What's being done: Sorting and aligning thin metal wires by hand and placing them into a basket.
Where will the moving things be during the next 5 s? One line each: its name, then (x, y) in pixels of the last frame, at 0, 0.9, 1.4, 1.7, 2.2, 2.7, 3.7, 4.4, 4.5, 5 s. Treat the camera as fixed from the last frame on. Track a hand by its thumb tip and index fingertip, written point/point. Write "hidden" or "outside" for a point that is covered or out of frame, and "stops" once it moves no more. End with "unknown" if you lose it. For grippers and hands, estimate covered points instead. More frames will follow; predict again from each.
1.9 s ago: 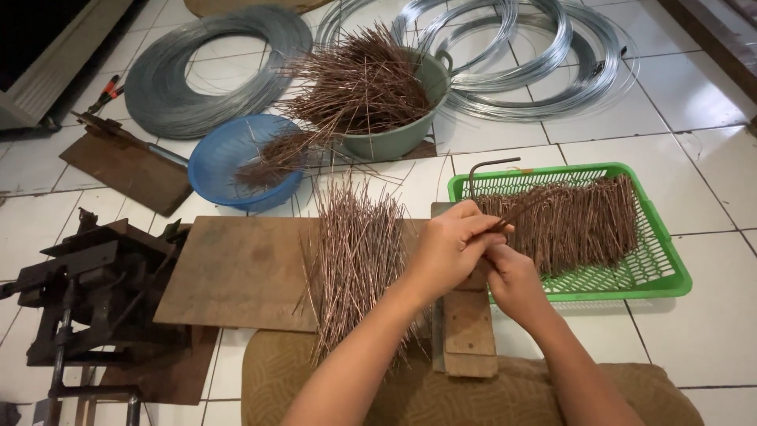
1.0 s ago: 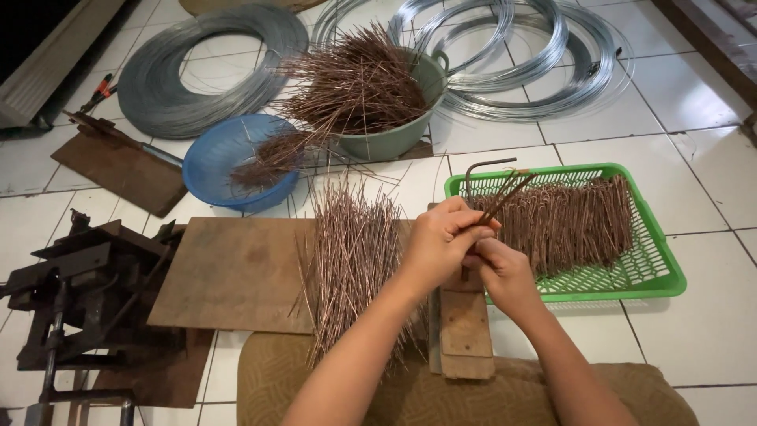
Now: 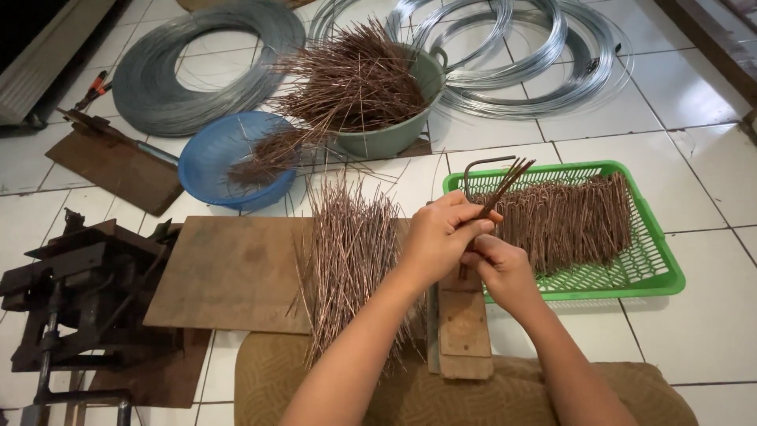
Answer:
small bunch of copper wires: (487, 209) (489, 144) (467, 144) (458, 163) (459, 193) (458, 211) (457, 215) (454, 219) (455, 219) (461, 215)
left hand: (492, 225)/(496, 219) (496, 158)/(495, 144) (476, 145)/(474, 136) (464, 157)/(462, 153) (466, 181)/(458, 179) (462, 200)/(458, 198) (461, 205)/(440, 195) (460, 258)/(419, 221) (457, 256)/(414, 224) (466, 263)/(420, 231)
right hand: (463, 258)/(467, 263) (462, 200)/(464, 197) (455, 187)/(459, 190) (452, 196)/(458, 199) (477, 173)/(471, 181) (451, 181)/(453, 181) (446, 189)/(450, 186) (445, 191)/(450, 187) (444, 192)/(451, 188) (473, 172)/(483, 162)

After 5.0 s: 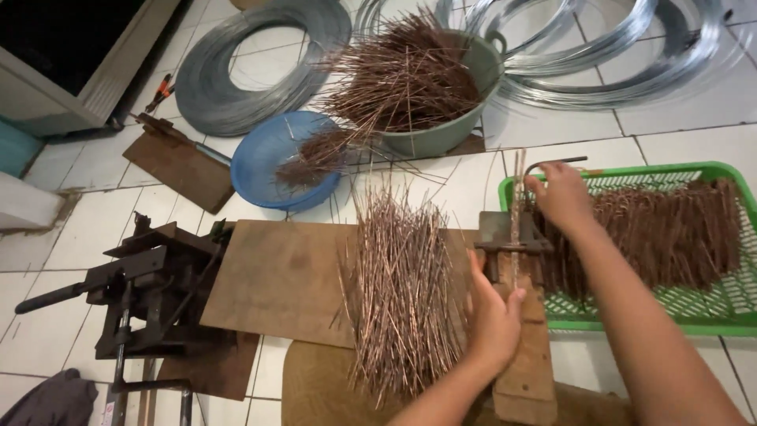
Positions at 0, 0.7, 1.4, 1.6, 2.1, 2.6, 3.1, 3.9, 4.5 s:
small bunch of copper wires: (516, 234) (523, 244) (510, 301) (509, 301) (513, 309) (514, 302) (506, 299) (524, 296) (522, 226)
bent metal lever of the bending jig: (530, 168) (574, 64) (587, 424) (567, 424) (605, 399) (533, 120) (519, 167) stops
left hand: (521, 290)/(468, 250) (522, 293)/(472, 251) (514, 278)/(464, 255) (511, 276)/(460, 250) (519, 282)/(460, 254) (520, 287)/(462, 252) (515, 285)/(483, 271) (535, 302)/(512, 287) (526, 290)/(498, 253)
right hand: (528, 178)/(540, 166) (552, 92)/(608, 52) outside outside outside/(632, 388) (546, 129)/(545, 105) (552, 233)/(543, 218) (537, 332)/(531, 321) (521, 255)/(527, 244)

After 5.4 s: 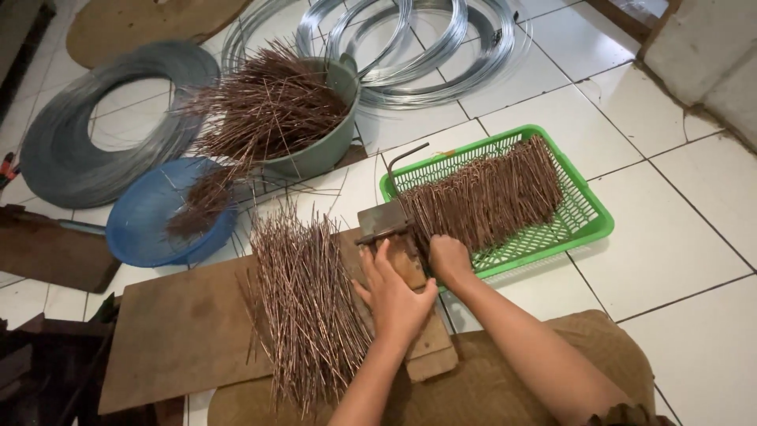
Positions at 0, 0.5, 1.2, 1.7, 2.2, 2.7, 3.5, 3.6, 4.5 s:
small bunch of copper wires: hidden hidden hidden hidden hidden hidden (270, 303) (271, 303) (176, 275)
left hand: (433, 284)/(385, 241) (433, 284)/(386, 241) (435, 285)/(391, 250) (435, 286)/(390, 254) (436, 285)/(391, 251) (426, 273)/(385, 247) (282, 292)/(276, 297) (279, 295)/(277, 301) (164, 257)/(166, 251)
right hand: (437, 249)/(440, 251) (425, 228)/(428, 214) (412, 216)/(404, 192) (419, 206)/(411, 191) (432, 214)/(436, 186) (446, 219)/(442, 209) (432, 259)/(429, 254) stops

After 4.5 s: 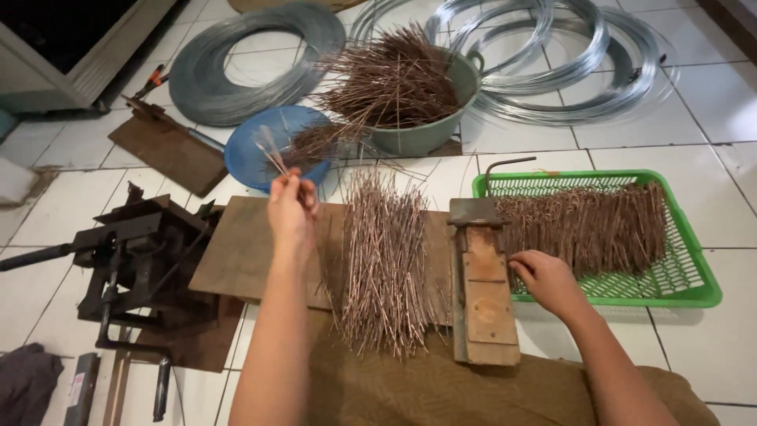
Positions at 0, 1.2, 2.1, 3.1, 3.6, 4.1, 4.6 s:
small bunch of copper wires: (296, 195) (447, 234) (443, 214) (513, 211) (512, 218) (505, 146) (485, 144)
left hand: (292, 177)/(295, 172) (435, 213)/(428, 200) (456, 219)/(460, 202) (522, 239)/(535, 215) (515, 230)/(525, 228) (511, 154)/(518, 145) (495, 139)/(493, 130)
right hand: (516, 265)/(512, 261) (485, 271)/(475, 261) (492, 270)/(483, 263) (494, 283)/(497, 285) (493, 261)/(493, 253) (485, 189)/(490, 189) (481, 183)/(482, 187)

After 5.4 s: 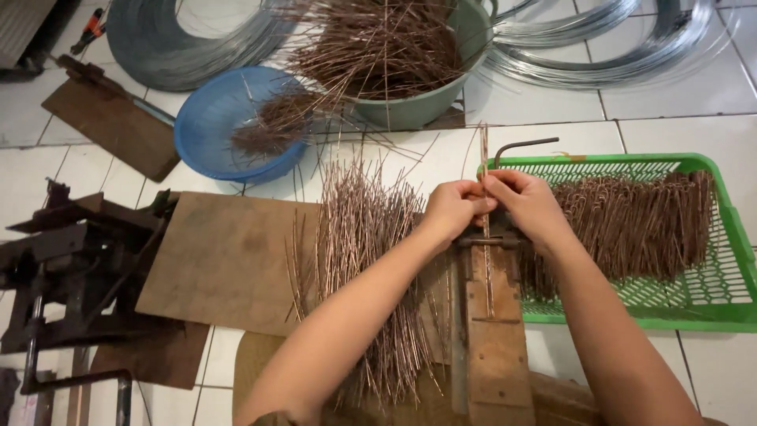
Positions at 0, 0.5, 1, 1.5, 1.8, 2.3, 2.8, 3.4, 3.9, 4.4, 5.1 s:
small bunch of copper wires: (486, 220) (486, 222) (485, 222) (486, 222) (489, 226) (489, 227) (495, 227) (496, 259) (496, 310) (497, 319) (503, 303)
bent metal lever of the bending jig: (500, 149) (500, 149) (500, 149) (500, 149) (500, 149) (500, 149) (508, 155) (583, 79) outside (584, 420) (520, 145)
left hand: (493, 204)/(489, 196) (492, 208)/(489, 199) (490, 210)/(488, 201) (499, 214)/(478, 196) (493, 289)/(441, 240) (493, 288)/(454, 250) (496, 295)/(457, 254) (497, 292)/(461, 256) (497, 286)/(464, 257) (503, 290)/(461, 258) (508, 300)/(467, 265)
right hand: (486, 178)/(484, 174) (483, 190)/(484, 180) (486, 188)/(488, 180) (482, 187)/(488, 179) (483, 190)/(486, 182) (487, 196)/(482, 185) (501, 163)/(522, 142) (559, 62)/(649, 46) outside outside/(678, 425) (524, 150)/(527, 134)

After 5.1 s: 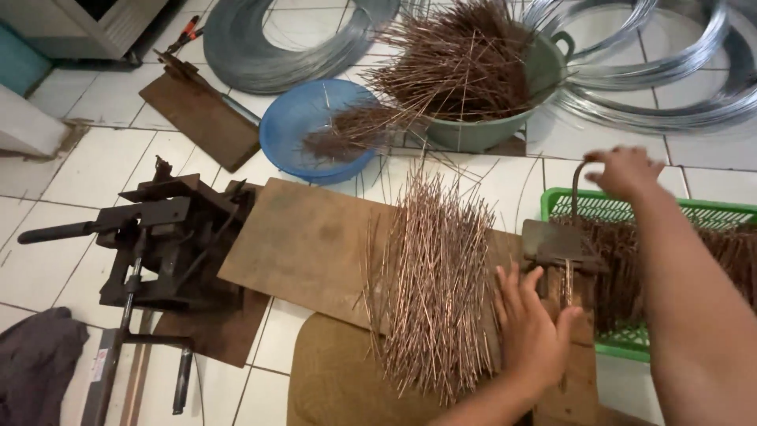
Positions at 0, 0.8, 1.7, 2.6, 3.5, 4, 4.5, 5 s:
small bunch of copper wires: (569, 310) (566, 312) (574, 278) (585, 241) hidden hidden hidden hidden
small bunch of copper wires: hidden hidden hidden hidden hidden (381, 261) (369, 263) (365, 276)
bent metal lever of the bending jig: (578, 169) (562, 172) stops
left hand: (575, 307)/(532, 271) (575, 303)/(558, 314) (564, 300)/(550, 269) (561, 301)/(542, 253) (516, 305)/(515, 284) (394, 268)/(386, 267) (374, 259)/(380, 254) (371, 258)/(375, 250)
right hand: (583, 174)/(586, 160) (561, 367)/(569, 348) (588, 314)/(581, 312) (591, 256)/(581, 251) (566, 308)/(567, 305) (608, 280)/(602, 277) (584, 290)/(577, 288) (554, 310)/(545, 297)

